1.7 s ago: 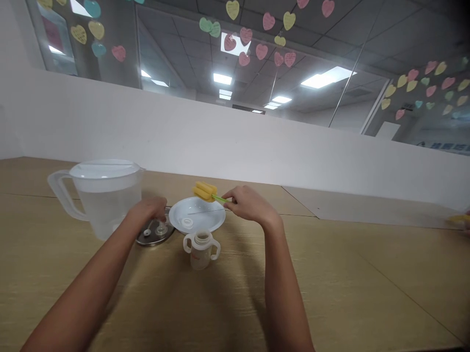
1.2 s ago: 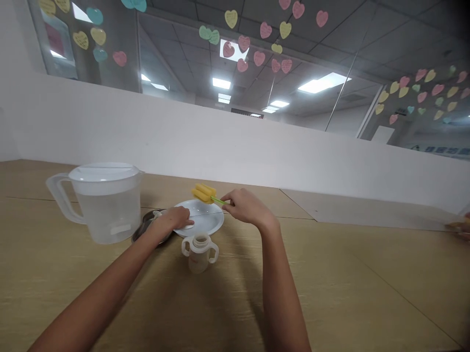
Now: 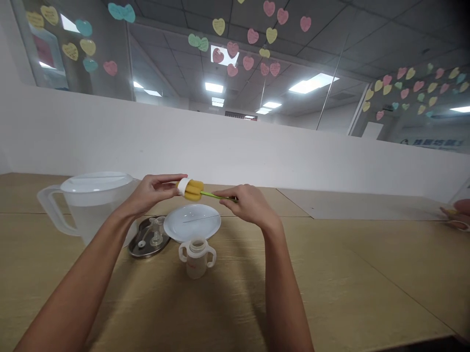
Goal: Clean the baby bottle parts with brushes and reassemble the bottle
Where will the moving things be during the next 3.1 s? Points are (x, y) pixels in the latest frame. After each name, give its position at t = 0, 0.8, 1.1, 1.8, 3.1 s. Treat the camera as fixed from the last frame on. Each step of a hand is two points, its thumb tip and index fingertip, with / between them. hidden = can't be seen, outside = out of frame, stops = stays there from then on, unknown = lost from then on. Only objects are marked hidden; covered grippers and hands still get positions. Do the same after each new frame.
yellow sponge brush with green handle: (204, 194) (196, 196) (197, 199) (230, 188) (221, 198)
white screw collar ring: (183, 186) (185, 191) (185, 195) (158, 183) (155, 240)
left hand: (183, 190)/(188, 177) (183, 202)/(188, 185) (186, 205)/(191, 188) (162, 192)/(161, 179) (161, 243)/(168, 232)
right hand: (224, 201)/(213, 195) (215, 205)/(202, 203) (217, 206)/(206, 201) (244, 199)/(237, 195) (236, 206)/(229, 204)

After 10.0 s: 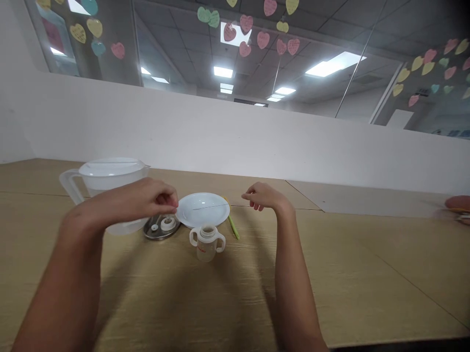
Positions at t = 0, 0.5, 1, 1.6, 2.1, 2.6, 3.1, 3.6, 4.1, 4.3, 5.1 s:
thin clear straw: (175, 210) (165, 210) (163, 214) (161, 216) (160, 216) (160, 216) (159, 216) (156, 217) hidden hidden hidden
left hand: (174, 207)/(171, 212) (159, 213)/(169, 209) (157, 220)/(169, 216) (158, 220)/(164, 220) (166, 216)/(169, 218) unknown
right hand: (243, 198)/(246, 203) (240, 198)/(243, 203) (239, 198)/(240, 197) (234, 198)/(234, 195) (234, 198)/(233, 193) (233, 199)/(233, 194) (236, 198)/(234, 193) (236, 198)/(235, 193) (233, 200)/(234, 195) (232, 205)/(234, 200) (235, 227)/(238, 226)

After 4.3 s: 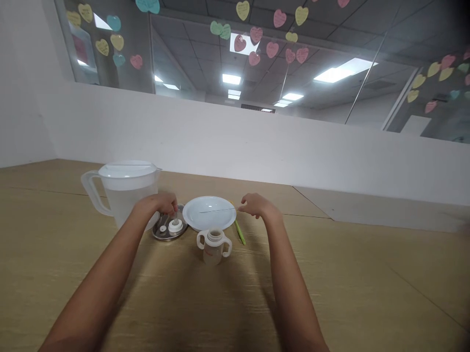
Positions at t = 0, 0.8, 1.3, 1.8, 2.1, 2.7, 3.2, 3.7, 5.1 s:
yellow sponge brush with green handle: (239, 229) (241, 230) (278, 163) (225, 179) (228, 183) (221, 183) (215, 184) (211, 185) (211, 186)
baby bottle with two handles: (214, 247) (214, 246) (221, 214) (189, 177) (195, 178) (199, 182) (201, 182) (195, 183) (194, 180)
left hand: (174, 218)/(176, 215) (207, 256)/(224, 238) (219, 223)/(223, 207) (204, 186)/(201, 170) (199, 186)/(204, 172) (196, 187)/(204, 178) (201, 188)/(205, 177) (196, 188)/(200, 176) (191, 185)/(198, 171)
right hand: (241, 209)/(242, 204) (242, 232)/(245, 231) (280, 184)/(275, 189) (254, 177)/(250, 187) (253, 181)/(252, 192) (236, 178)/(234, 192) (222, 184)/(219, 191) (222, 191)/(216, 195) (224, 196)/(208, 195)

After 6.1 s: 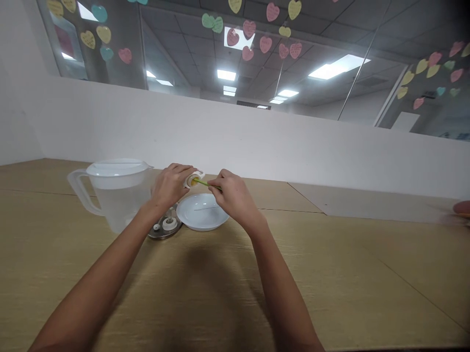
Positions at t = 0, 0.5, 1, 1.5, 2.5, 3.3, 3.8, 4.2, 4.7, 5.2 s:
yellow sponge brush with green handle: (202, 182) (208, 185) (245, 173) (250, 173) (234, 209) (233, 209) (232, 220) stops
baby bottle with two handles: (191, 180) (191, 183) (190, 187) (198, 182) (226, 244) (226, 238) stops
white screw collar ring: (169, 224) (169, 224) (169, 224) (169, 224) (169, 224) (169, 224) (169, 224) (169, 223) (177, 197) (204, 186)
left hand: (187, 183)/(198, 171) (187, 188)/(197, 177) (185, 191)/(200, 187) (194, 188)/(204, 179) (230, 253)/(242, 223) (233, 246)/(235, 215) (171, 195)/(168, 199) (170, 222)/(171, 220) (179, 191)/(180, 192) (205, 183)/(210, 178)
right hand: (213, 186)/(207, 191) (222, 187)/(213, 190) (270, 173)/(262, 172) (275, 172)/(267, 170) (241, 220)/(239, 218) (238, 224)/(235, 222) (252, 210)/(250, 208) (252, 207)/(252, 202) (243, 185)/(241, 184) (201, 191)/(199, 185)

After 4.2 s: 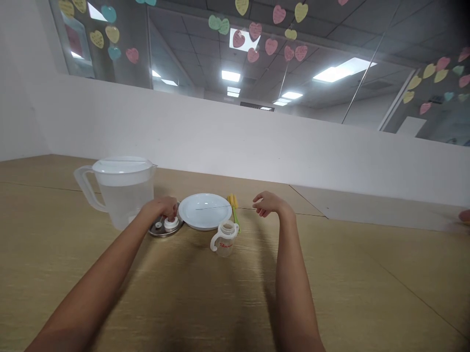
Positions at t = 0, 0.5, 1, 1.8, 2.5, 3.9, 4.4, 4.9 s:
white screw collar ring: (171, 222) (181, 195) (208, 186) (206, 186) (212, 182) (164, 213) (166, 219) (169, 225)
left hand: (172, 221)/(173, 219) (183, 190)/(183, 191) (209, 183)/(213, 178) (202, 179)/(209, 177) (213, 183)/(218, 174) (164, 217)/(170, 211) unknown
right hand: (254, 209)/(254, 204) (246, 186)/(243, 185) (204, 191)/(202, 185) (207, 181)/(204, 178) (217, 177)/(214, 177) (217, 183)/(217, 179) (228, 192)/(227, 193) (233, 206)/(229, 205)

